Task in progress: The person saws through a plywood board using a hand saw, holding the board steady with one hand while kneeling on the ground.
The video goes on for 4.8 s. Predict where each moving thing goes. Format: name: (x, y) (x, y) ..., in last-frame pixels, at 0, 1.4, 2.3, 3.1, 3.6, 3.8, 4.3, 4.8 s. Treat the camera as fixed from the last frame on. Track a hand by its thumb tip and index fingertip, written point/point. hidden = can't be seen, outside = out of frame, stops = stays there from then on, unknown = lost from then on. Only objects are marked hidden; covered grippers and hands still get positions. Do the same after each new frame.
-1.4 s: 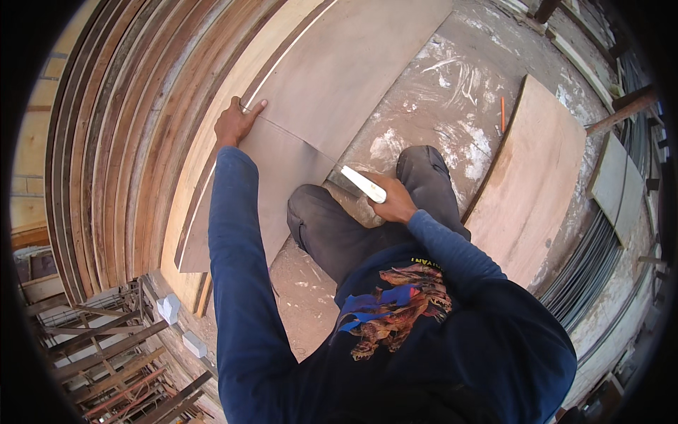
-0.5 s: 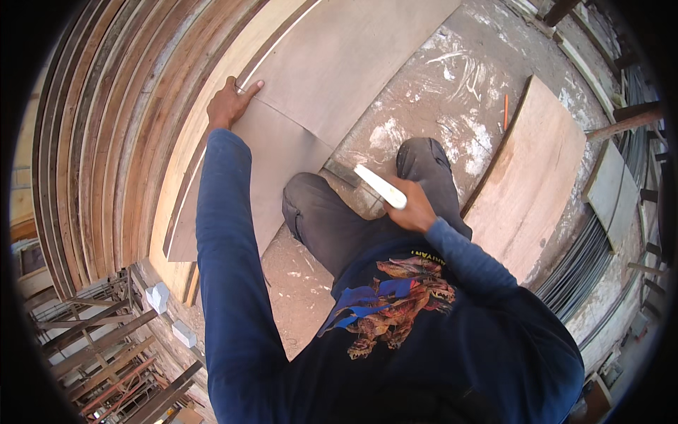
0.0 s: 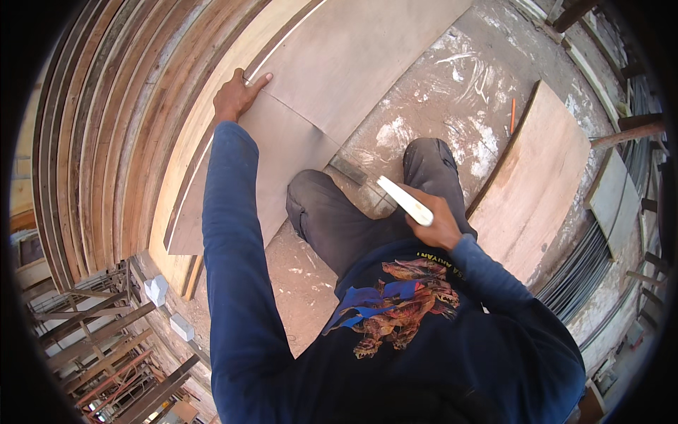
hand saw with white handle: (381, 181) (396, 189) (386, 179) (352, 145) (367, 155) (404, 189) (392, 176) (382, 167)
large grey-brown plywood board: (326, 83) (324, 89) (317, 93) (325, 89) (324, 86) (316, 89) stops
left hand: (274, 77)/(242, 74) (278, 73)/(247, 74) (272, 72)/(242, 70) (282, 67)/(251, 63) (283, 66)/(255, 64) (275, 72)/(244, 68) (282, 72)/(250, 64) (276, 74)/(246, 67)
right hand: (410, 215)/(400, 187) (427, 223)/(414, 194) (418, 212)/(405, 185) (380, 177)/(374, 156) (395, 186)/(387, 163) (435, 223)/(423, 197) (422, 209)/(411, 183) (416, 198)/(404, 175)

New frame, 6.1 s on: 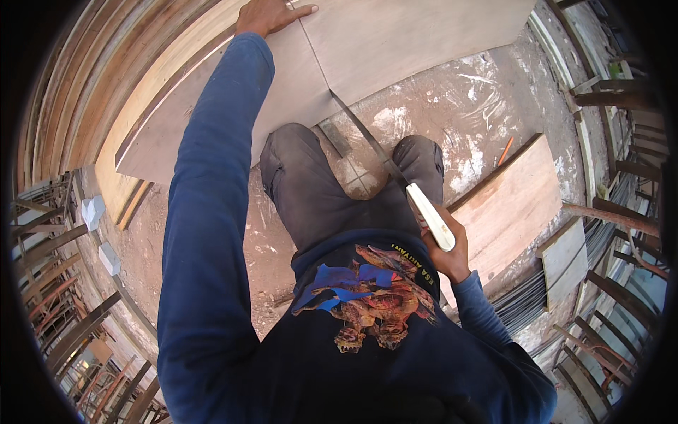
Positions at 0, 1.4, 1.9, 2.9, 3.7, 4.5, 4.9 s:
hand saw with white handle: (407, 184) (370, 132) (399, 170) (404, 181) (384, 150) (369, 126) (384, 157)
large grey-brown plywood board: (347, 47) (378, 55) (353, 66) (344, 60) (343, 67) stops
left hand: (316, 11)/outside (332, 35)/(294, 20) (326, 35)/(291, 11) (307, 23)/(277, 11) (307, 27)/(277, 7) unknown
right hand: (427, 231)/(425, 200) (385, 166)/(380, 142) (420, 210)/(418, 183) (428, 226)/(423, 196) (405, 190)/(402, 170) (388, 167)/(388, 147) (409, 204)/(407, 182)

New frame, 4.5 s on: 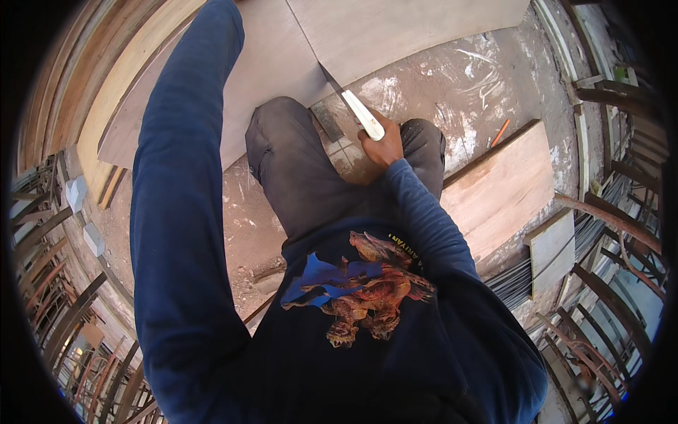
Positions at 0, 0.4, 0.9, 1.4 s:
hand saw with white handle: (346, 95) (362, 128) (399, 149) (418, 140)
large grey-brown plywood board: (320, 36) (320, 38) (323, 31) (303, 47)
right hand: (366, 139)/(367, 117) (389, 179)/(388, 155) (425, 203)/(424, 175) (461, 180)/(455, 158)

